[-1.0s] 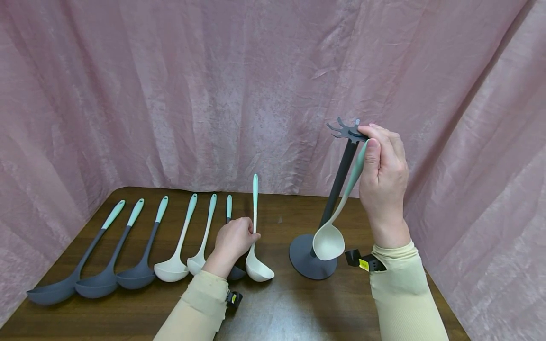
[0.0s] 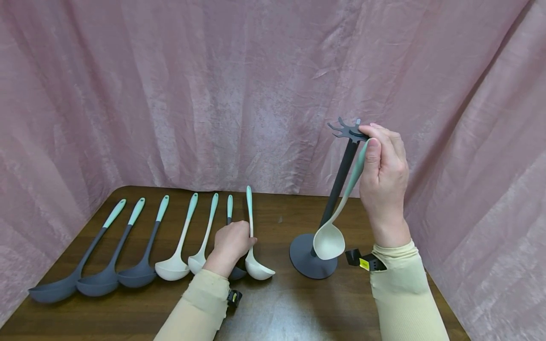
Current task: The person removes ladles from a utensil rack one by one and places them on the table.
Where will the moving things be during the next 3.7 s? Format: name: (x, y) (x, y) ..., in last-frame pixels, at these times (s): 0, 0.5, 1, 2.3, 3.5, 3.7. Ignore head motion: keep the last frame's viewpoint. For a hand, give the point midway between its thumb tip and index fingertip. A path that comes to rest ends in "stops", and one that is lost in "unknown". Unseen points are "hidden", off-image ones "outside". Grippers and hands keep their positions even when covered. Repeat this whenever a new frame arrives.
left hand: (250, 241) (249, 244) (248, 245) (249, 236) (280, 218) (288, 217)

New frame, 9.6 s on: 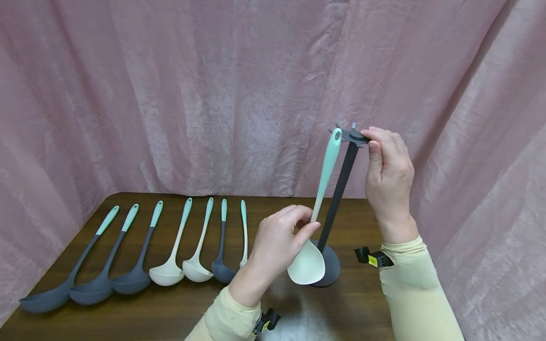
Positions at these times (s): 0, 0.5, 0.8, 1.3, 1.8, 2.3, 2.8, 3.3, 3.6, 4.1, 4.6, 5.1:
white ladle with mint handle: (317, 208) (302, 206) (293, 206) (285, 206) (282, 208) (280, 214) (279, 219) (278, 222) (277, 224) (275, 226) (272, 228) (271, 230)
left hand: (314, 223) (302, 221) (293, 219) (285, 216) (282, 216) (281, 220) (279, 224) (277, 227) (275, 229) (273, 232) (269, 235) (268, 237)

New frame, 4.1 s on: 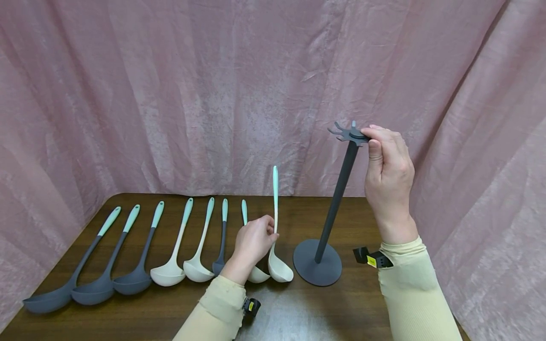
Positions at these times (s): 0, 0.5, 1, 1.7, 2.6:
white ladle with mint handle: (276, 225) (273, 227) (272, 230) (270, 235) (271, 241)
left hand: (274, 231) (269, 235) (269, 237) (267, 242) (266, 248)

